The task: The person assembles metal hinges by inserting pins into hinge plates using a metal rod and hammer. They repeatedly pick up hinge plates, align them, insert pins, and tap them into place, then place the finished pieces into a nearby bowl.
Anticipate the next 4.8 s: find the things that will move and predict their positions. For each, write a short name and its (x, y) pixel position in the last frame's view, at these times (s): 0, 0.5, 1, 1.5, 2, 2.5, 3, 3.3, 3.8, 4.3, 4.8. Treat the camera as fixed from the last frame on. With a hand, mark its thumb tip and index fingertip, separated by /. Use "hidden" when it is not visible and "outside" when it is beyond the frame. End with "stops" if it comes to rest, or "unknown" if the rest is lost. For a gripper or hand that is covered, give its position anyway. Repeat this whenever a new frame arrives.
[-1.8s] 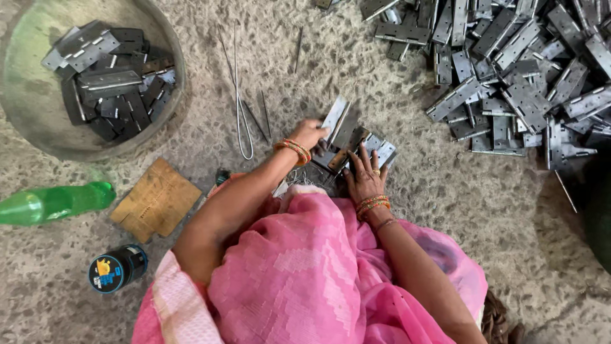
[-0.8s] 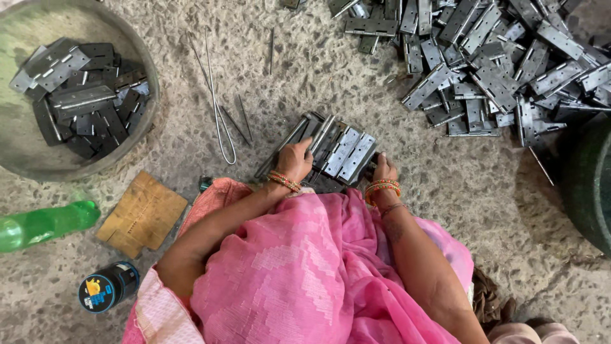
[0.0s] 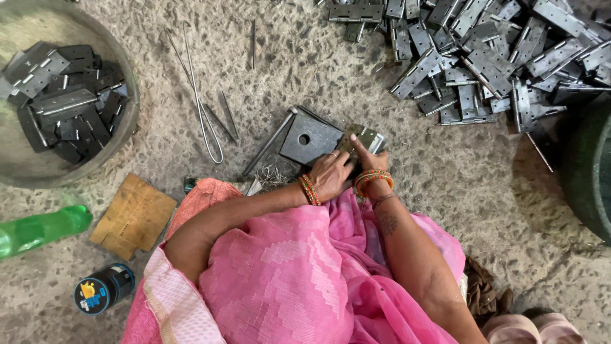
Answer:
stack of metal hinges: (361, 144) (359, 146) (355, 133) (323, 146) (330, 151) (331, 156) (328, 146) (319, 147) (322, 147) (327, 154) (322, 151)
long steel bolt used as hammer: (269, 143) (269, 143) (269, 143) (269, 143) (269, 143) (269, 143) (269, 143) (267, 135) (268, 113) (330, 139) outside
left hand: (349, 176)/(351, 164) (351, 150)/(340, 127) (344, 149)/(342, 132) (310, 152)/(314, 126) (317, 160)/(325, 132) (318, 163)/(328, 133) (252, 148)/(251, 131) (242, 144)/(244, 141) (256, 130)/(247, 127) (287, 170)/(288, 151) (109, 125)/(105, 77)
right hand: (352, 137)/(373, 149) (349, 143)/(367, 143) (345, 138)/(366, 126) (312, 155)/(329, 132) (314, 167)/(332, 133) (322, 165)/(333, 137) (309, 152)/(324, 128) (303, 152)/(317, 127) (304, 155)/(318, 129) (304, 155)/(314, 139) (304, 158)/(317, 134)

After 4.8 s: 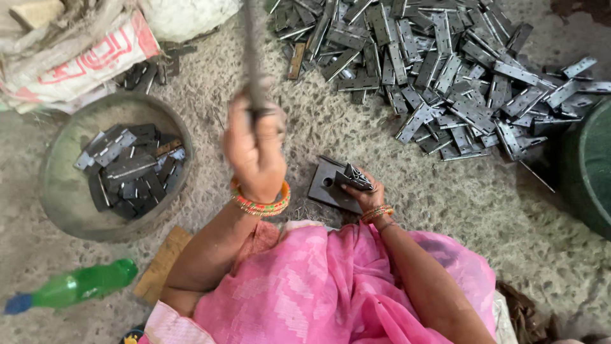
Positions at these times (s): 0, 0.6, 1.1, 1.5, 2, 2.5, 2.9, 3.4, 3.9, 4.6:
long steel bolt used as hammer: (253, 53) (351, 152) (358, 180) (320, 81) (350, 181) (223, 58) (342, 167) (354, 163) (306, 78) (360, 153)
left hand: (267, 123)/(267, 99) (338, 176)/(338, 163) (343, 195)/(346, 180) (312, 143)/(314, 128) (338, 199)/(339, 183) (282, 139)/(282, 120) (334, 185)/(329, 178) (345, 182)/(342, 172) (303, 143)/(309, 135) (339, 179)/(335, 179)

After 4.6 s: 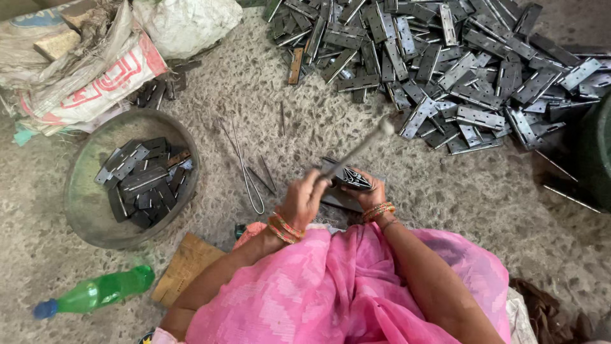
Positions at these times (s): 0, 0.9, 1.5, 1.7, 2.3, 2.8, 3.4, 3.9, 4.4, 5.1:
stack of metal hinges: (351, 179) (353, 176) (351, 178) (350, 176) (349, 177) (350, 180) (348, 177) (342, 180) (335, 182) (336, 185)
long steel bolt used as hammer: (353, 153) (150, 119) (317, 107) (157, 142) (316, 101) (346, 185) (345, 176) (307, 155) (291, 164) (287, 173)
left hand: (327, 180)/(324, 180) (245, 161)/(255, 153) (296, 151)/(297, 154) (242, 165)/(248, 156) (292, 159)/(293, 158) (325, 203)/(312, 205) (322, 197)/(311, 195) (286, 182)/(279, 188) (269, 206)/(266, 203) (331, 193)/(334, 170)
right hand: (340, 187)/(347, 165) (339, 185)/(346, 165) (337, 184)/(344, 164) (338, 184)/(344, 164) (337, 181)/(344, 163) (337, 183)/(343, 164) (334, 182)/(338, 170) (332, 184)/(338, 168) (328, 188)/(334, 172) (335, 192)/(335, 178)

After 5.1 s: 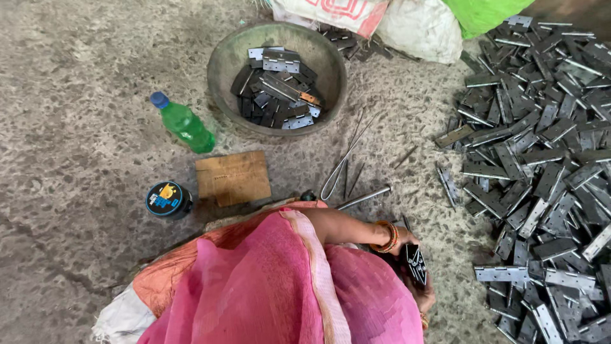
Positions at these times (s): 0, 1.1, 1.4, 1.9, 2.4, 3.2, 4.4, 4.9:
stack of metal hinges: (413, 265) (399, 246) (377, 177) (289, 86) (285, 81) stops
looped wire tongs: (347, 158) (347, 158) (347, 158) (347, 158) (347, 158) (347, 158) (350, 137) (513, 161)
left hand: (405, 266)/(427, 255) (391, 238)/(384, 236) (362, 165)/(365, 171) (284, 75)/(285, 90) (346, 177)/(344, 179) (348, 202)/(348, 204) (356, 173)/(352, 151) (501, 171)/(515, 162)
right hand: (404, 267)/(415, 257) (411, 244)/(404, 244) (398, 203)/(394, 190) (380, 254)/(382, 245) (347, 288)/(355, 274) (328, 309)/(330, 302) (454, 305)/(453, 297) (447, 294)/(447, 288)

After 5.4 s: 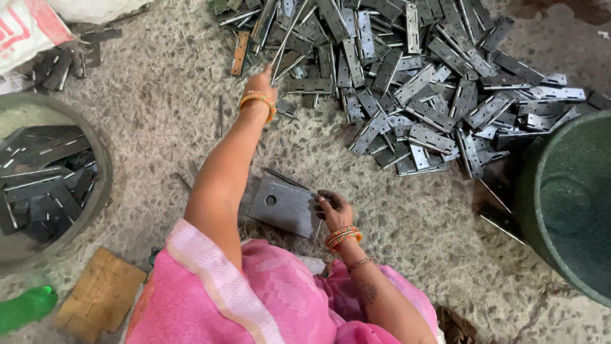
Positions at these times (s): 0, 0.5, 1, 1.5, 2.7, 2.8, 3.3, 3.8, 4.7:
looped wire tongs: (284, 43) (260, 146) (294, 62) (263, 154) (275, 164) (284, 141) (357, 40) (290, 167) (267, 146)
left hand: (274, 86)/(271, 56) (240, 192)/(240, 159) (272, 94)/(278, 70) (237, 198)/(237, 166) (249, 211)/(254, 177) (255, 189)/(259, 155) (324, 67)/(334, 39) (248, 204)/(262, 176) (243, 187)/(247, 158)

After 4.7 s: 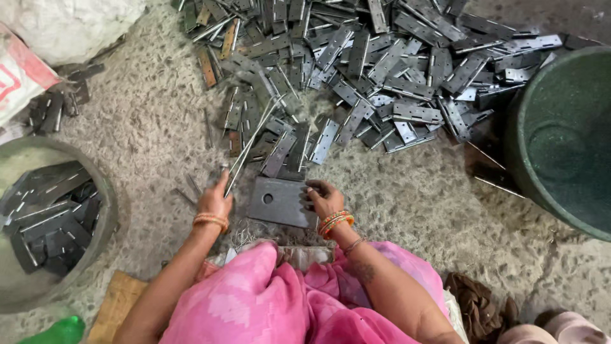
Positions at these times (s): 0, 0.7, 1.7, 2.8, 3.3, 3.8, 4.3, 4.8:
looped wire tongs: (250, 145) (321, 122) (382, 124) (342, 151) (225, 148) (168, 170) (167, 181) (167, 181)
left hand: (233, 188)/(231, 159) (273, 143)/(294, 122) (331, 139)/(353, 117) (293, 159)/(308, 141) (202, 202)/(187, 180) (147, 216)/(129, 201) (258, 175)/(250, 149) (261, 169)/(250, 143)
right hand: (310, 187)/(307, 181) (301, 203)/(298, 200) (295, 219)/(293, 212) (292, 223)/(290, 216) (294, 229)/(291, 223) (298, 222)/(295, 217) (289, 224)/(288, 217) (296, 207)/(293, 201)

